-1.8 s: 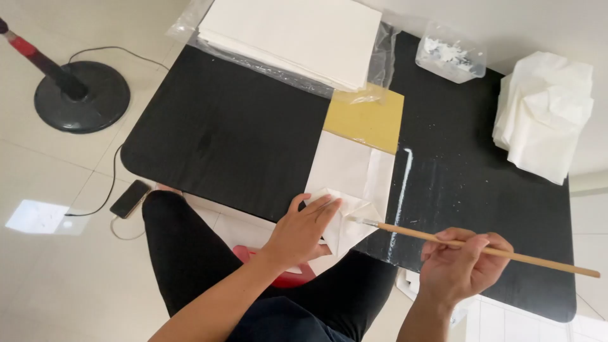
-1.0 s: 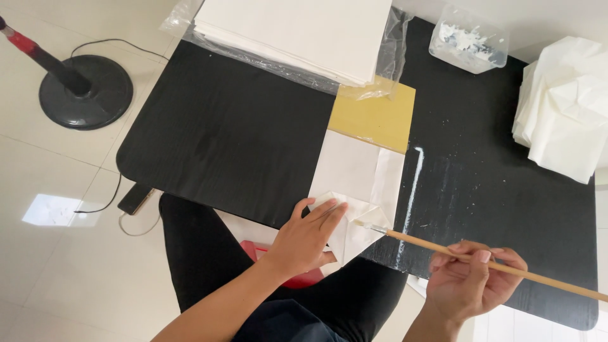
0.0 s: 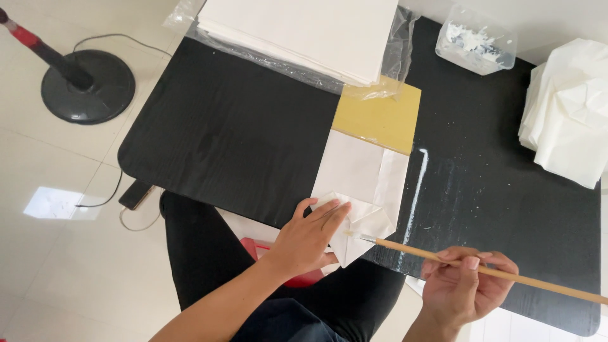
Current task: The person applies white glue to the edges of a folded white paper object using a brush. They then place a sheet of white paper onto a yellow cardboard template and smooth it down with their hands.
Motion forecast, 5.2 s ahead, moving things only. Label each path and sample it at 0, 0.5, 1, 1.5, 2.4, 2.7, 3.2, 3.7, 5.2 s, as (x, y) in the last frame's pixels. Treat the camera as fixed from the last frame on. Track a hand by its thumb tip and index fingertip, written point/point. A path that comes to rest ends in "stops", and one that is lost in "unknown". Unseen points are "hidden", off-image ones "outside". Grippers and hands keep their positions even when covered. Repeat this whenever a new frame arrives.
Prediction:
long wooden glue brush: (483, 269) (485, 278) (491, 285) (498, 292) (456, 285) (456, 281) (529, 340) (451, 321) (450, 261)
left hand: (339, 257)/(350, 209) (340, 255)/(350, 208) (341, 256)/(351, 209) (339, 256)/(350, 206) (341, 257)/(350, 208) (344, 250)/(351, 204) (341, 256)/(355, 218) (340, 257)/(353, 222) (350, 236)/(347, 213)
right hand: (473, 257)/(481, 259) (477, 266)/(483, 268) (486, 273)/(491, 275) (489, 280)/(496, 279) (442, 280)/(433, 275) (447, 280)/(437, 275) (504, 319)/(492, 310) (432, 311)/(418, 301) (440, 254)/(399, 249)

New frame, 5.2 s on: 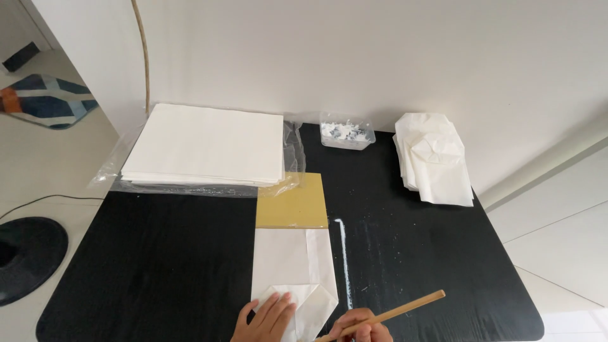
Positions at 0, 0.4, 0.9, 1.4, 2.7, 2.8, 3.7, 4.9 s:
long wooden glue brush: (374, 320) (380, 337) outside (391, 337) outside outside (407, 329) (370, 336)
left hand: (301, 329)/(292, 306) (302, 335)/(294, 302) outside/(293, 302) outside/(297, 307) outside/(299, 314) outside/(298, 313) outside/(295, 310) outside/(284, 302)
right hand: (360, 318)/(335, 326) (363, 335)/(344, 330) (368, 337)/(362, 331) outside/(356, 328) outside outside (378, 326)/(374, 330) (339, 335)/(339, 333)

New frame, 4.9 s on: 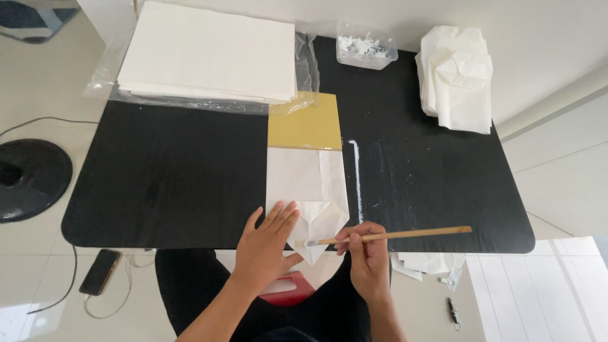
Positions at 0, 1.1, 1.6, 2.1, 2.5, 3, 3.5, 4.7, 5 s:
long wooden glue brush: (383, 236) (409, 236) (377, 240) (430, 252) (383, 239) (406, 210) (407, 202) (410, 225) (387, 223)
left hand: (302, 255)/(298, 211) (303, 258)/(299, 213) (300, 259)/(297, 215) (302, 258)/(296, 217) (301, 261)/(296, 218) (310, 241)/(298, 212) (310, 244)/(297, 213) (306, 254)/(303, 211) (308, 253)/(303, 211)
right hand: (354, 235)/(353, 234) (378, 235)/(376, 231) (349, 241)/(349, 235) (395, 245)/(396, 239) (360, 240)/(359, 232) (385, 206)/(383, 204) (383, 197)/(381, 196) (388, 225)/(376, 222) (366, 227)/(357, 224)

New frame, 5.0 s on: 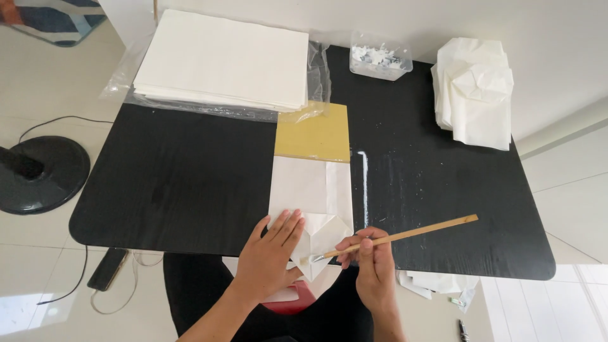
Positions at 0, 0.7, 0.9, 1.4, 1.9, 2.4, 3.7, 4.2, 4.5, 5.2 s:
long wooden glue brush: (389, 238) (419, 253) (417, 275) (391, 313) (435, 321) (436, 319) (401, 273) (402, 294) (379, 280) (390, 269)
left hand: (307, 264)/(304, 220) (308, 263)/(304, 220) (309, 263)/(305, 220) (307, 264)/(303, 221) (306, 263)/(303, 221) (303, 262)/(303, 220) (298, 266)/(303, 220) (300, 264)/(301, 220) stops
right hand: (366, 241)/(358, 237) (387, 247)/(381, 245) (373, 265)/(370, 264) (358, 299)/(361, 290) (381, 294)/(379, 291) (377, 297)/(374, 289) (361, 274)/(350, 268) (359, 282)/(352, 278) (341, 284)/(327, 282) (355, 271)/(339, 275)

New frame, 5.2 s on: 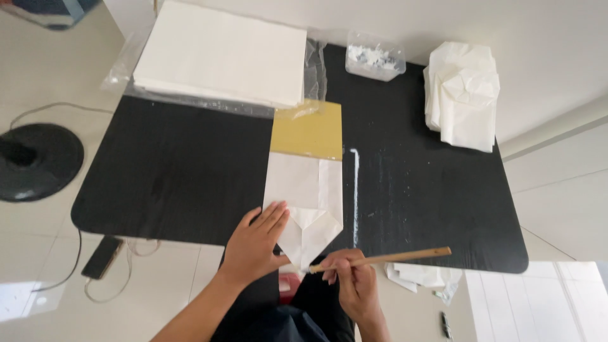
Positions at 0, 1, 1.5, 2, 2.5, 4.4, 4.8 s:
long wooden glue brush: (374, 259) (371, 261) (399, 287) (376, 262) (399, 257) hidden hidden
left hand: (289, 251)/(288, 211) (292, 252)/(289, 210) (297, 254)/(290, 212) (300, 256)/(289, 211) (299, 260)/(290, 210) unknown
right hand: (342, 260)/(328, 264) (338, 253)/(333, 255) (354, 273)/(352, 271) (340, 260)/(331, 259) (379, 254)/(362, 256) unknown

